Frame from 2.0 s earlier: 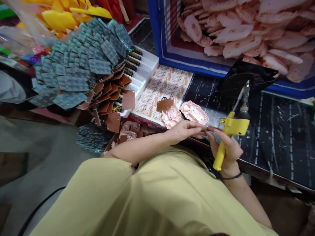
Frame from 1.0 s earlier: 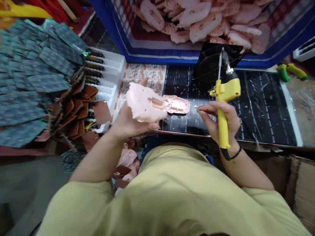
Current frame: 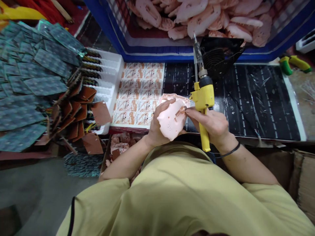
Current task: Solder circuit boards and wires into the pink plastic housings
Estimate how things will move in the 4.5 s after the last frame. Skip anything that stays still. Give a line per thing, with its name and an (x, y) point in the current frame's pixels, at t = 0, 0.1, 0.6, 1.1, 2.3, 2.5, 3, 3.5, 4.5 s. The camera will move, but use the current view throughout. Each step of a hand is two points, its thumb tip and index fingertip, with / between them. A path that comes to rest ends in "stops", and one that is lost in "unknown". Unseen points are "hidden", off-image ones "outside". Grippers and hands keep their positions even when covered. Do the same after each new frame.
yellow soldering gun: (203, 98) (204, 98) (209, 95) (208, 91) (213, 89) (216, 87) (209, 91) (204, 92) (211, 93)
pink plastic housing: (171, 118) (174, 120) (173, 120) (176, 122) (178, 119) stops
small metal contact: (184, 111) (186, 110) (188, 109) (187, 109) (188, 108) (191, 106) (189, 106) (187, 106) (190, 106)
right hand: (191, 117)/(183, 112) (191, 118)/(185, 112) (191, 116)/(192, 109) (190, 113)/(191, 109) (193, 110)/(195, 105) (195, 108)/(196, 103) (191, 111)/(191, 106) (192, 112)/(187, 106) (194, 114)/(194, 108)

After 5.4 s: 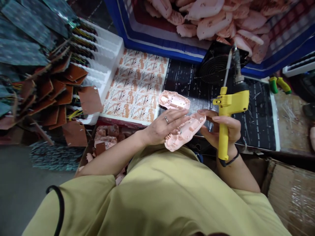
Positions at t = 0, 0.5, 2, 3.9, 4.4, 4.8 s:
yellow soldering gun: (230, 105) (214, 90) (206, 90) (198, 95) (187, 90) (192, 99)
pink plastic housing: (185, 131) (182, 116) (179, 114) hidden hidden hidden
pink plastic housing: (174, 100) (174, 100) (174, 100) (174, 100) (174, 103) (176, 111)
brown and green circuit board: hidden (176, 134) (184, 134) hidden hidden hidden
brown and green circuit board: (90, 100) (90, 100) (90, 100) (90, 100) (93, 98) (65, 89)
left hand: (180, 134)/(190, 119) (183, 130)/(189, 110) (179, 116)/(182, 94) (111, 155)/(107, 162) (101, 105)/(103, 95) (44, 85)/(61, 78)
right hand: (199, 127)/(213, 121) (194, 116)/(200, 105) (190, 114)/(195, 101) (183, 118)/(195, 104) (179, 114)/(180, 100) (181, 124)/(184, 110)

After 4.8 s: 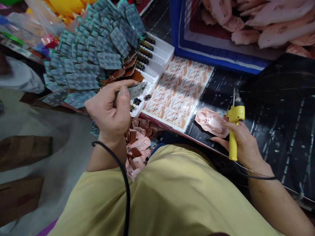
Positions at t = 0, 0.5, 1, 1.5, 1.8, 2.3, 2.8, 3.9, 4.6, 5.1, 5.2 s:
yellow soldering gun: (236, 115) (243, 115) (247, 118) (243, 121) (271, 122) (255, 121) (251, 116) (282, 171) (250, 156) (255, 157) (263, 157)
pink plastic housing: (212, 123) (215, 113) (215, 113) (215, 113) (215, 113) (222, 124) (218, 126) (220, 129) stops
brown and green circuit board: (134, 90) (203, 119) (215, 127) (217, 132) (200, 119) hidden hidden hidden hidden hidden hidden
left hand: (127, 88)/(135, 83) (196, 110)/(197, 107) (225, 125)/(227, 124) (248, 128)/(227, 123) (242, 106)/(227, 107) (213, 117)/(215, 120) (227, 105)/(220, 104) (211, 123)/(211, 124) (213, 121)/(211, 123) stops
right hand: (214, 138)/(221, 125) (217, 129)/(228, 126) (220, 131)/(231, 128) (215, 135)/(225, 131) (228, 136)/(243, 128) (223, 136)/(231, 128) (221, 137)/(228, 125) (271, 180)/(303, 173) (243, 168)/(258, 171) (247, 167)/(261, 171) (252, 165)/(271, 167)

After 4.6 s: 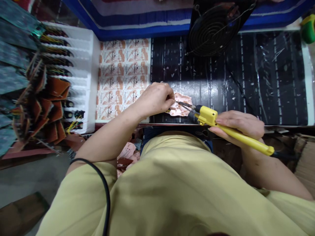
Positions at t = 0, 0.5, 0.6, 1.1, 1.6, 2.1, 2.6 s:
yellow soldering gun: (208, 117) (212, 116) (217, 112) (213, 120) (209, 117) (220, 114) (213, 121)
right hand: (207, 130)/(216, 128) (210, 128)/(218, 126) (214, 124)/(224, 118) (212, 132)/(223, 130) (207, 130)/(217, 127) (218, 128)/(230, 123) (211, 133)/(222, 131)

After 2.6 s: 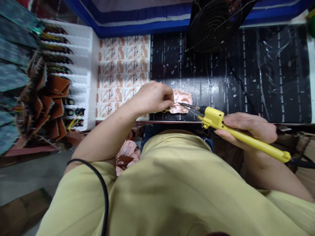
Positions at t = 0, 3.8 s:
yellow soldering gun: (213, 119) (275, 60)
blue crate of pink housings: (178, 13) outside
left hand: (170, 103)/(170, 103) (88, 13)/(92, 12)
right hand: (211, 131)/(222, 128) (238, 78)/(246, 71)

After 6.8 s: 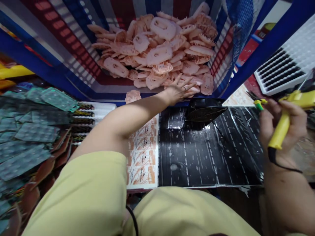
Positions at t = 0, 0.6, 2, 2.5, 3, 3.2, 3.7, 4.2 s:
yellow soldering gun: (295, 104) (269, 136) (160, 102) (173, 117) (197, 142) (201, 148) (190, 148) (195, 153)
pink plastic housing: hidden hidden (158, 117) (158, 131) (183, 161) (183, 164) (183, 161) (181, 168)
pink plastic housing: hidden hidden (115, 214) (115, 214) (115, 214) (133, 196) (157, 174) (157, 161)
pink plastic housing: hidden (158, 107) (139, 136) stops
left hand: (179, 100)/(195, 92) (150, 115)/(166, 115) (140, 231)/(148, 230) outside (115, 170)/(126, 165) (164, 147)/(159, 131) (157, 172)/(159, 152) (148, 165)/(163, 157)
right hand: (261, 114)/(281, 102) (239, 147)/(249, 139) (156, 123)/(158, 109) (168, 134)/(169, 126) (191, 159)/(188, 150) (191, 164)/(189, 156) (194, 163)/(186, 163) (191, 174)/(188, 166)

